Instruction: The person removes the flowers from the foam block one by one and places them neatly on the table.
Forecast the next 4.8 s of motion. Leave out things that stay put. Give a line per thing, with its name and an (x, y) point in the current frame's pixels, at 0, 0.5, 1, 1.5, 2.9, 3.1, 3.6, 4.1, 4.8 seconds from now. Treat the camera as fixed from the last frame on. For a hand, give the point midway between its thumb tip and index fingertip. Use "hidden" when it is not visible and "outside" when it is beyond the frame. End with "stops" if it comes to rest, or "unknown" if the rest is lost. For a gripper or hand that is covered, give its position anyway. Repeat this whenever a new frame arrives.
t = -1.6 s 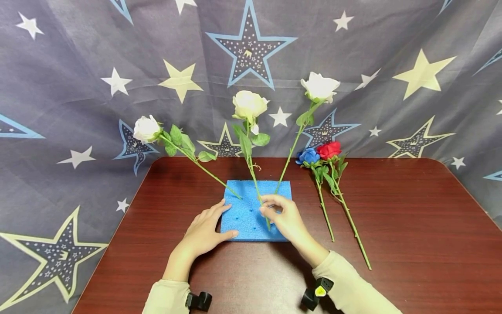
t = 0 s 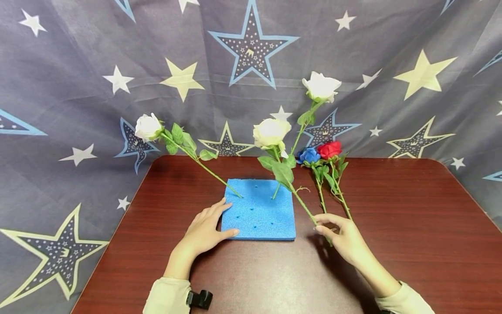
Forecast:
cream-yellow rose: (286, 179) (305, 184) (326, 184) (340, 184) (374, 185) (374, 186) (370, 191) (368, 196) (359, 201)
right hand: (309, 223) (325, 226) (346, 224) (359, 225) (373, 226) (374, 227) (373, 229) (372, 230) (368, 231)

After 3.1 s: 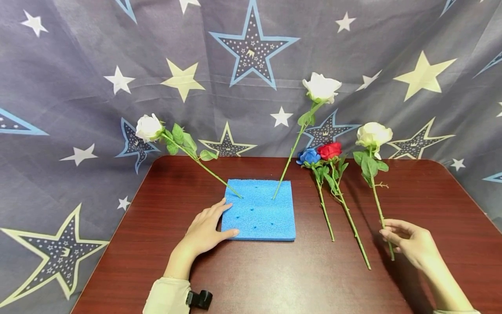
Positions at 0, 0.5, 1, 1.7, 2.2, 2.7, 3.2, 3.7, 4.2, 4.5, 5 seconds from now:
cream-yellow rose: (374, 187) (370, 192) (368, 197) (359, 202) stops
right hand: (374, 228) (373, 229) (372, 231) (368, 232) (367, 232) (367, 229) (360, 222) (338, 218) (316, 212) (305, 208) (293, 199)

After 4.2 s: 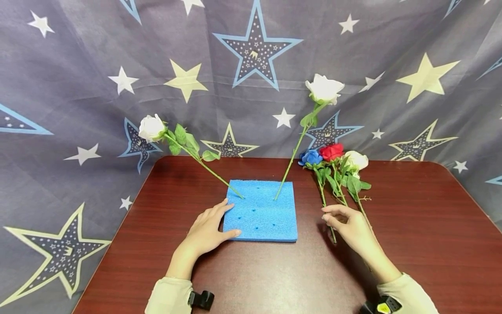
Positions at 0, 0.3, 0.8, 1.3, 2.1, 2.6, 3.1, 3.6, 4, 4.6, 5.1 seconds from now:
right hand: (318, 213) (307, 209) (295, 200) (287, 192) (282, 181) (277, 181) (275, 181) (276, 181) (276, 180) (278, 178) (280, 180)

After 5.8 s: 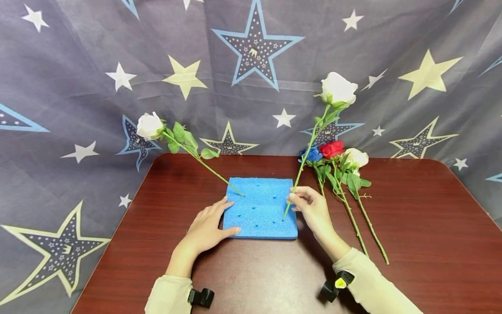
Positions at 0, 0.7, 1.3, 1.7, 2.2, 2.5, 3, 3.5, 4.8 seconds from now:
white rose with few leaves: (312, 142) (313, 155) (320, 158) (325, 161) (334, 162) (339, 161) (350, 165) (362, 169) (389, 189)
right hand: (285, 193) (296, 206) (307, 209) (316, 210) (328, 212) (337, 212) (351, 215) (368, 219) (395, 234)

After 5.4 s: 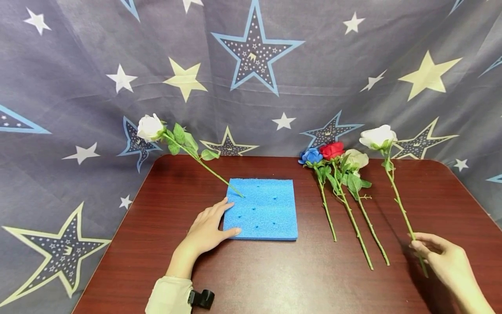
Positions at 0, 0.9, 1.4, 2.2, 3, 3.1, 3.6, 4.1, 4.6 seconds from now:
white rose with few leaves: (398, 197) (405, 208) (401, 212) (399, 213) stops
right hand: (404, 238) (414, 243) (414, 244) (411, 243) (410, 244) (411, 244) (408, 242) (395, 236) (375, 230)

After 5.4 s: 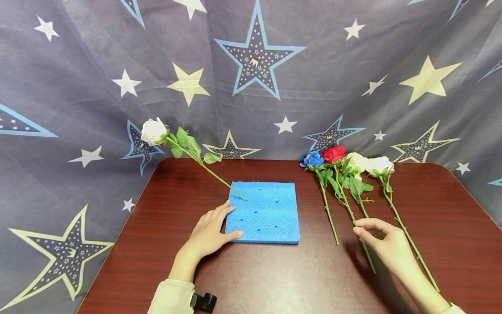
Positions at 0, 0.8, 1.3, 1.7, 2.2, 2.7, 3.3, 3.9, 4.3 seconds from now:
right hand: (348, 224) (319, 224) (298, 221) (285, 219) (268, 215) (253, 212) (245, 202) (239, 196) (236, 191)

